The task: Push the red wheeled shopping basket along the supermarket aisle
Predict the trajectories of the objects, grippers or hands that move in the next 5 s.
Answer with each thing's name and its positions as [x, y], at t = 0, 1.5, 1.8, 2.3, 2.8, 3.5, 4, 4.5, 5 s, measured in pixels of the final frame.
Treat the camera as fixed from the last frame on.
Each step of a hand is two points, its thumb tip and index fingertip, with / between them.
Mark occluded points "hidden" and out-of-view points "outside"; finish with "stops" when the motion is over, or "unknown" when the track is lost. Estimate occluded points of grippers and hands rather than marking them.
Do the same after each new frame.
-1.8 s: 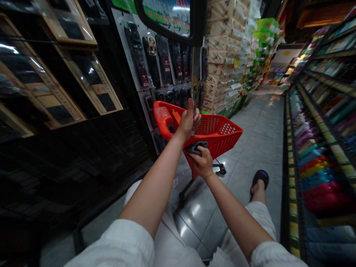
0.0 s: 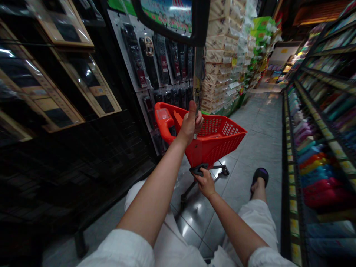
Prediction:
red wheeled shopping cart: [207, 142] [214, 138] stops
dark gray cleaning cloth: [199, 171] [207, 142] [224, 142] [223, 152] [218, 160] [211, 150] [208, 154] [214, 154] [223, 167]
left hand: [192, 98]/[195, 122] [194, 98]/[197, 124] [195, 98]/[197, 125] [196, 97]/[196, 124] [196, 98]/[198, 124] [197, 99]/[199, 125] [196, 99]/[198, 125] [199, 98]/[200, 125] [200, 99]/[199, 125]
right hand: [200, 179]/[191, 173] [206, 152]/[203, 136] [223, 152]/[219, 137] [220, 155]/[227, 145] [217, 164]/[223, 152] [206, 153]/[213, 141] [207, 165]/[202, 151] [210, 161]/[213, 148] [220, 172]/[220, 159]

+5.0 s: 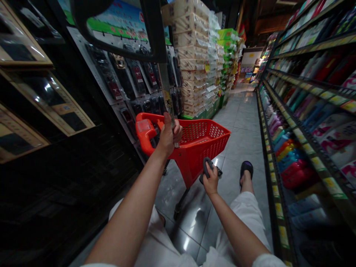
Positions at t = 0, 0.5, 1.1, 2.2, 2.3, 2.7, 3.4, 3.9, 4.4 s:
dark gray cleaning cloth: [208, 168] [195, 174] [195, 175] [202, 164] [198, 171] [207, 170] [198, 163] [192, 147] [190, 149]
left hand: [166, 111]/[173, 133] [167, 109]/[174, 133] [167, 108]/[175, 132] [167, 108]/[175, 133] [167, 108]/[175, 132] [167, 108]/[175, 132] [167, 108]/[175, 132] [166, 110]/[177, 132] [162, 123]/[164, 138]
right hand: [206, 174]/[204, 162] [193, 184]/[194, 169] [194, 181]/[196, 167] [199, 170]/[203, 158] [195, 178]/[198, 166] [204, 176]/[208, 166] [196, 168]/[199, 156] [195, 160]/[190, 142] [192, 160]/[184, 143]

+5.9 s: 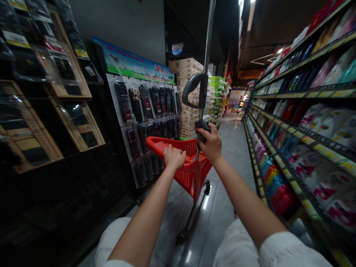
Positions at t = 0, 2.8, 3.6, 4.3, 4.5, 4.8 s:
dark gray cleaning cloth: [202, 130] hidden [202, 163] [208, 163] [207, 168] [215, 165]

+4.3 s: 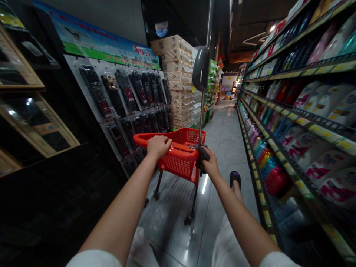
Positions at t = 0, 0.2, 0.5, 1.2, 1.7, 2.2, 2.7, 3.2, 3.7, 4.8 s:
red wheeled shopping cart: [178, 154] [180, 153] [182, 153] [188, 153] [189, 154] [186, 154] [182, 154] [181, 153] [182, 154] [186, 154]
dark gray cleaning cloth: [202, 156] [201, 162] [210, 158] [225, 151] [222, 149] [212, 149] [200, 153] [195, 151] [194, 143] [220, 141]
left hand: [172, 139]/[169, 143] [176, 140]/[172, 143] [182, 142]/[177, 144] [188, 143]/[188, 145] [193, 143]/[191, 148] [192, 140]/[191, 146] [189, 135]/[191, 142] [188, 131]/[191, 140] [185, 128]/[193, 143] [196, 144]/[193, 146]
right hand: [202, 161]/[198, 148] [200, 166]/[205, 149] [207, 162]/[213, 147] [223, 159]/[229, 143] [216, 161]/[217, 143] [208, 162]/[209, 143] [197, 167]/[197, 148] [199, 164]/[191, 147] [197, 147]/[189, 141] [218, 153]/[216, 138]

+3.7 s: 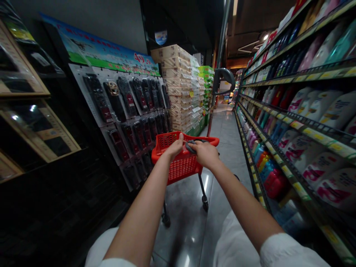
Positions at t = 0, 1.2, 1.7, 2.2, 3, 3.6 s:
dark gray cleaning cloth: [192, 146] [218, 144] [221, 149] [206, 152] [191, 158] [195, 153]
left hand: [184, 132]/[192, 146] [195, 148]/[192, 150] [192, 150]/[192, 151] unknown
right hand: [196, 150]/[188, 144] [216, 156]/[214, 141] [220, 150]/[220, 138] [202, 164]/[206, 147] [190, 172]/[188, 154] [198, 167]/[191, 148]

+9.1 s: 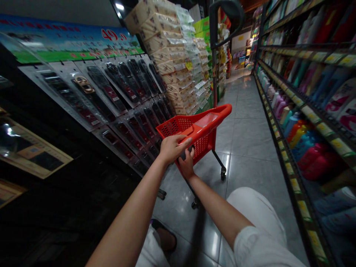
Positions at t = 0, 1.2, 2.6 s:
dark gray cleaning cloth: [187, 154] [182, 177] [175, 175]
left hand: [191, 138]/[189, 142] [194, 134]/[192, 138] [192, 126]/[199, 134]
right hand: [180, 158]/[187, 145] [179, 182]/[185, 168] [171, 174]/[172, 158]

